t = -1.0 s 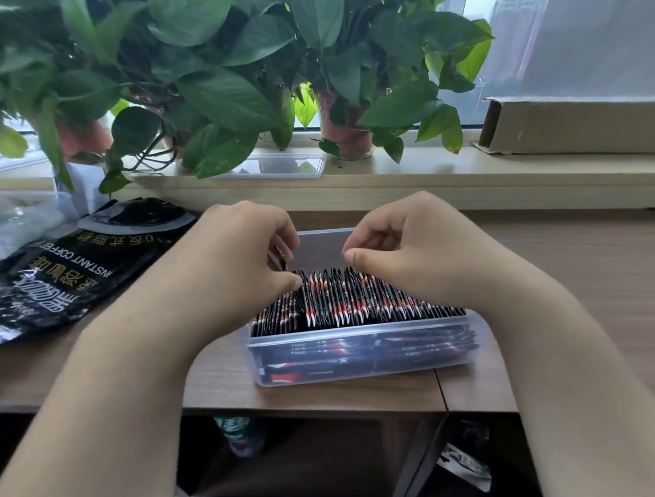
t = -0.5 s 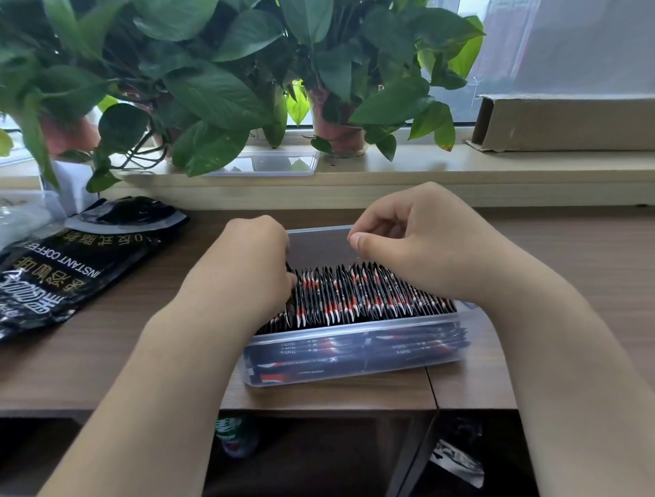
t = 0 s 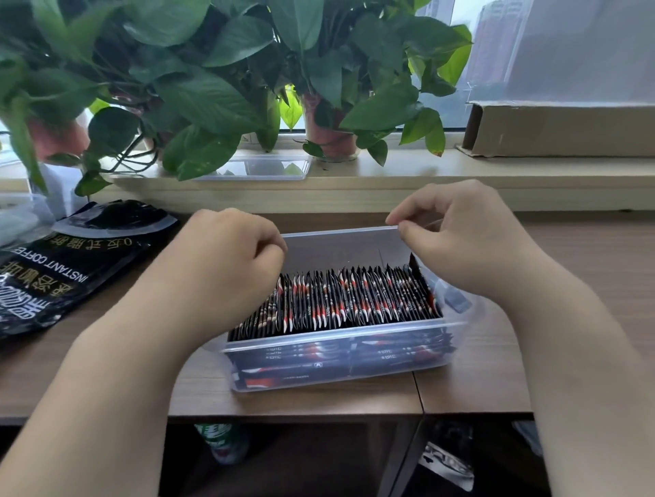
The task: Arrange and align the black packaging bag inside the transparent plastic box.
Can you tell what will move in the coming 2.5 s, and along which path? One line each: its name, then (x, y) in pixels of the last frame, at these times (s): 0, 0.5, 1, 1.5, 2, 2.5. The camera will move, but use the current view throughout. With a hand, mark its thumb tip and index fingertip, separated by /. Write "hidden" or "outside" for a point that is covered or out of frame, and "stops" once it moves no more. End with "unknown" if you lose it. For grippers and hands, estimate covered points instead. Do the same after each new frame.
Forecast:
row of black coffee sachets: (336, 304) (345, 299) (350, 301) (344, 298) (344, 300) (347, 304)
left hand: (264, 240)/(284, 259) (264, 258)/(293, 267) (269, 266)/(288, 292) (334, 274)/(322, 212) (351, 289)/(315, 218) (346, 280)/(307, 219)
right hand: (405, 222)/(386, 225) (435, 236)/(420, 259) (429, 251)/(417, 274) (354, 269)/(344, 228) (344, 263)/(348, 230) (360, 234)/(358, 247)

